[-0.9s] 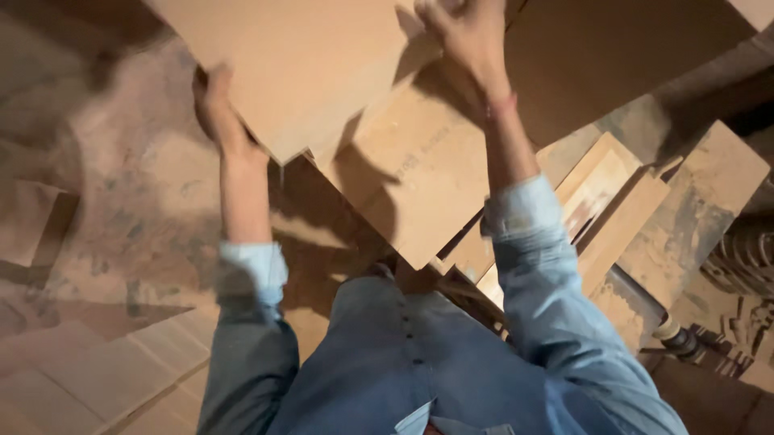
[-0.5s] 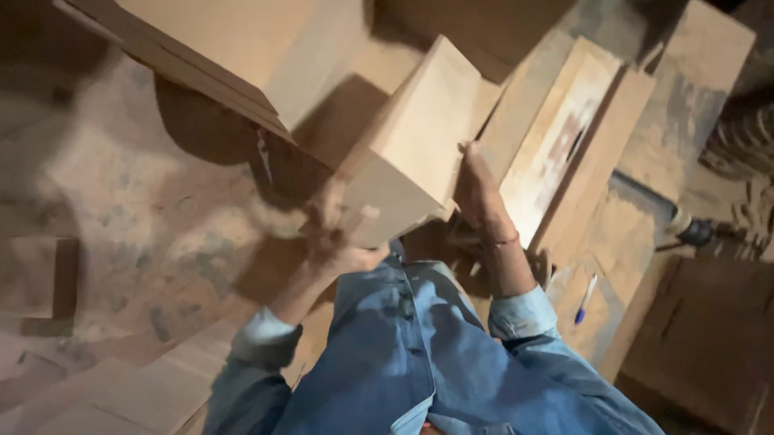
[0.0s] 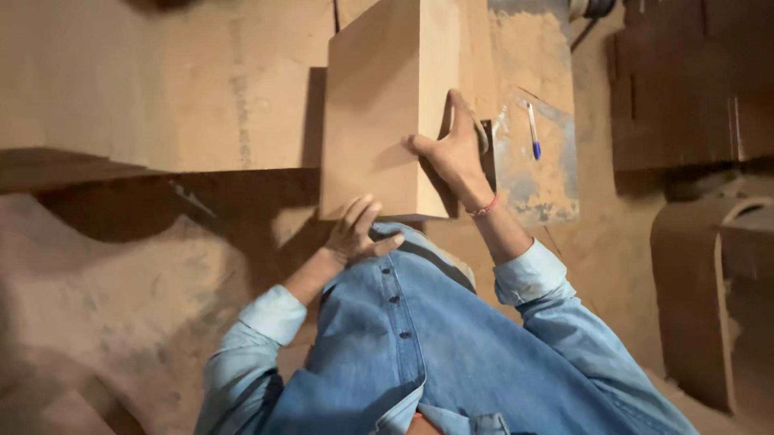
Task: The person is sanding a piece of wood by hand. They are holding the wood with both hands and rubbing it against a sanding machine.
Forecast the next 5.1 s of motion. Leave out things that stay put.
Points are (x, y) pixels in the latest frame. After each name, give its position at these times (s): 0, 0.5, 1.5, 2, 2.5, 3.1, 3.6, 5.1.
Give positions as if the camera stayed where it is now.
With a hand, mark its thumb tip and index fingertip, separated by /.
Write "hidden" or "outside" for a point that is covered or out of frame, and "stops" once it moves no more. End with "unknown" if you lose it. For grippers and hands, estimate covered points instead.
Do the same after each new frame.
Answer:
light brown wooden box: (389, 106) (448, 84) outside outside outside (465, 47) (473, 15) outside
left hand: (399, 240)/(400, 228) (425, 143)/(418, 115) outside outside outside (446, 143)/(415, 79) (450, 124)/(424, 61) outside
right hand: (405, 144)/(449, 94) (431, 142)/(490, 82) outside outside unknown

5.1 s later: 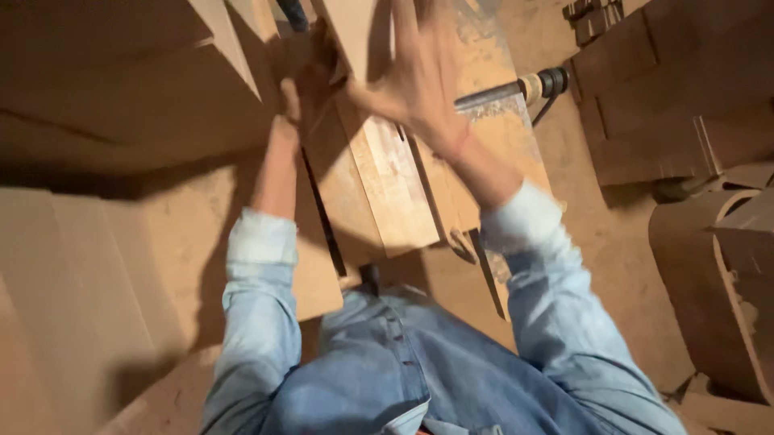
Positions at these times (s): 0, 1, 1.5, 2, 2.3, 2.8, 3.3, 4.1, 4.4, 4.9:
light brown wooden box: (363, 36) (438, 207) (410, 121) (377, 27) outside (407, 75) (452, 178) (432, 176) (416, 121) (394, 80)
left hand: (318, 46)/(344, 25) (446, 274)/(417, 216) (415, 186)/(391, 134) (371, 50)/(353, 18) outside (402, 169)/(366, 97) (434, 285)/(404, 239) (431, 240)/(398, 195) (412, 192)/(378, 149) (394, 132)/(362, 87)
right hand: (362, 101)/(413, 15) (439, 330)/(501, 295) (406, 209)/(442, 136) (359, 73)/outside (341, 11)/outside (389, 178)/(453, 126) (421, 293)/(471, 281) (422, 232)/(486, 146) (404, 154)/(459, 66) (375, 43)/(402, 49)

